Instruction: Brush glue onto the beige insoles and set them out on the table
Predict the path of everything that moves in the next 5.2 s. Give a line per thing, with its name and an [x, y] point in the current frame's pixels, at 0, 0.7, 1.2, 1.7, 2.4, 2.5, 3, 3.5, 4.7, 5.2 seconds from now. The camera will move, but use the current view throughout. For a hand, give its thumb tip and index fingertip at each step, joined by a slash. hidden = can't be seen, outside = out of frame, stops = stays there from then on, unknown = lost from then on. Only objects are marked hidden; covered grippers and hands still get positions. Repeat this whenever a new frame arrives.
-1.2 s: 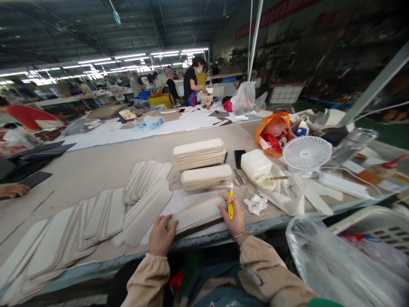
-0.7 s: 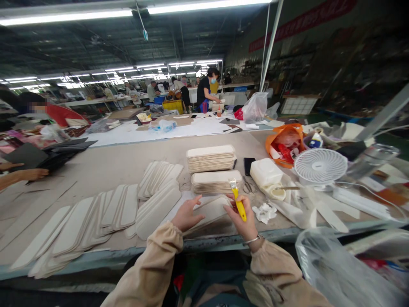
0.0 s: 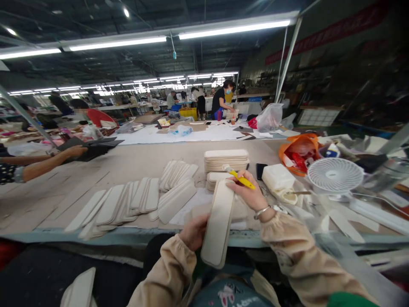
yellow-handled glue brush: [241, 178] [244, 177] [245, 177] [250, 177] [259, 182] [259, 183] [270, 183] [238, 187] [128, 237] [169, 219]
layered beige insole: [219, 223] [225, 225] [230, 223] [231, 220] [238, 218] [239, 219] [238, 198] [206, 218] outside outside
left hand: [211, 213]/[219, 220] [225, 250]/[229, 241] [228, 251]/[231, 241] [222, 236]/[229, 237] [231, 244]/[231, 237] [230, 244]/[231, 237] [221, 210]/[218, 211] [200, 246]/[202, 233] outside outside
right hand: [230, 184]/[239, 179] [232, 183]/[242, 177] [234, 182]/[244, 179] [238, 183]/[248, 178] [248, 185]/[257, 182] [248, 185]/[257, 183] [256, 184]/[266, 183] [230, 189]/[239, 186] [115, 254]/[127, 235] [160, 234]/[169, 220]

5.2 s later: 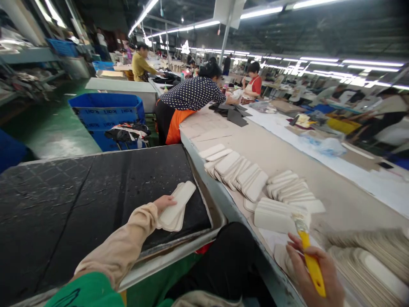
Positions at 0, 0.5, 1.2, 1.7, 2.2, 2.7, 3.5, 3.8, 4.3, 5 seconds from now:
yellow-handled glue brush: [310, 256] outside outside outside [360, 304] outside outside outside outside outside
layered beige insole: [178, 203] [181, 205] [245, 214] stops
beige insole base: [344, 301] [344, 301] outside outside outside outside outside outside outside outside
left hand: [181, 204]/[178, 204] [180, 202]/[176, 199] [306, 281]/[321, 258] [308, 285]/[320, 254] [307, 284]/[319, 248] [309, 282]/[321, 248] [300, 279]/[321, 249] [304, 279]/[322, 249] stops
right hand: [286, 253]/[303, 253] outside outside outside [364, 298]/[351, 301] outside [368, 305]/outside outside outside outside

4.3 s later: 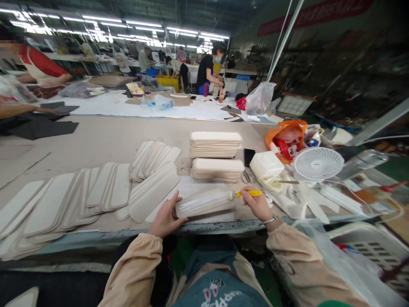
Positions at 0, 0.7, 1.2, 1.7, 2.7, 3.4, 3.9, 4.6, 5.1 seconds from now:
yellow-handled glue brush: [245, 194] [205, 211] [199, 203] [198, 203] [233, 202] [256, 200] [264, 203] [258, 209] [242, 194]
thin off-white insole layer: hidden hidden hidden [153, 192] [153, 192] [156, 189] [170, 187] [231, 232] [210, 203]
left hand: [184, 217]/[178, 190] [185, 217]/[176, 190] [185, 220]/[177, 190] [185, 219]/[176, 190] [186, 223]/[179, 193] [155, 206]/[152, 201] [158, 211]/[155, 207] [207, 253]/[202, 244] [183, 207]/[175, 198]
right hand: [242, 190]/[242, 197] [202, 212]/[202, 216] [198, 198]/[198, 203] [199, 197]/[200, 203] [230, 200]/[230, 204] [254, 197]/[252, 200] [259, 204]/[257, 200] [246, 211]/[256, 209] [234, 196]/[240, 195]

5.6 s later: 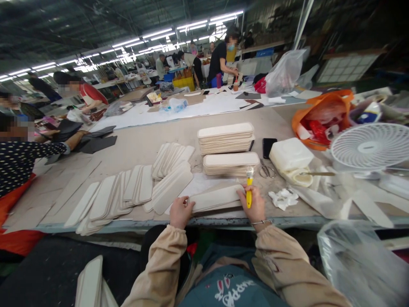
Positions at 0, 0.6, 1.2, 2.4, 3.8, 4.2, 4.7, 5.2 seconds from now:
yellow-handled glue brush: [249, 188] [257, 193] [240, 211] [258, 196] [269, 180] [271, 179] [273, 179] hidden
beige insole base: [216, 203] [219, 200] [199, 221] [204, 217] [217, 211] [220, 210] [223, 212] [220, 216]
thin off-white insole layer: [215, 198] [220, 197] [198, 222] [202, 217] [217, 211] [220, 210] [222, 213] [219, 217]
left hand: [192, 202]/[188, 199] [198, 196]/[191, 194] [168, 195]/[162, 188] [168, 212]/[173, 207] [190, 222]/[189, 206] [198, 224]/[194, 208] [195, 226]/[200, 214] [200, 232]/[203, 220]
right hand: [239, 192]/[245, 191] [243, 201]/[253, 198] [227, 225]/[239, 213] [240, 197]/[255, 194] [252, 185]/[267, 181] [254, 183]/[269, 179] [253, 180]/[266, 177] unknown

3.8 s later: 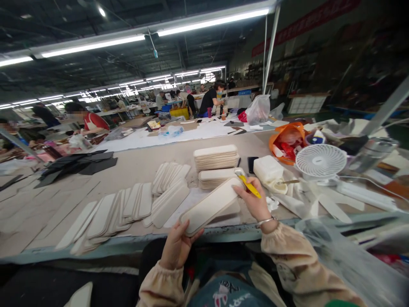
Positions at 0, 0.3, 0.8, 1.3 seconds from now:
left hand: [191, 220]/[189, 210] [197, 222]/[193, 212] [195, 223]/[199, 217] [199, 229]/[201, 223]

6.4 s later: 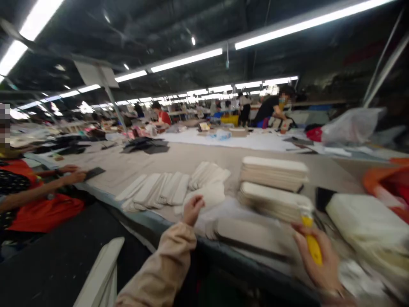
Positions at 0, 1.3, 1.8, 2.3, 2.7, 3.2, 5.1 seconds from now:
yellow-handled glue brush: [311, 236] hidden hidden [296, 232] [255, 219] [242, 217] [259, 217]
beige insole base: [252, 235] [259, 229] [251, 222] [241, 217] [239, 219] [241, 219] [237, 219]
left hand: [203, 201]/[205, 202] [246, 249]/[239, 217] [233, 220]/[234, 217] [230, 244]/[228, 212] [221, 239]/[221, 215] [220, 234]/[219, 216] [220, 234]/[219, 216]

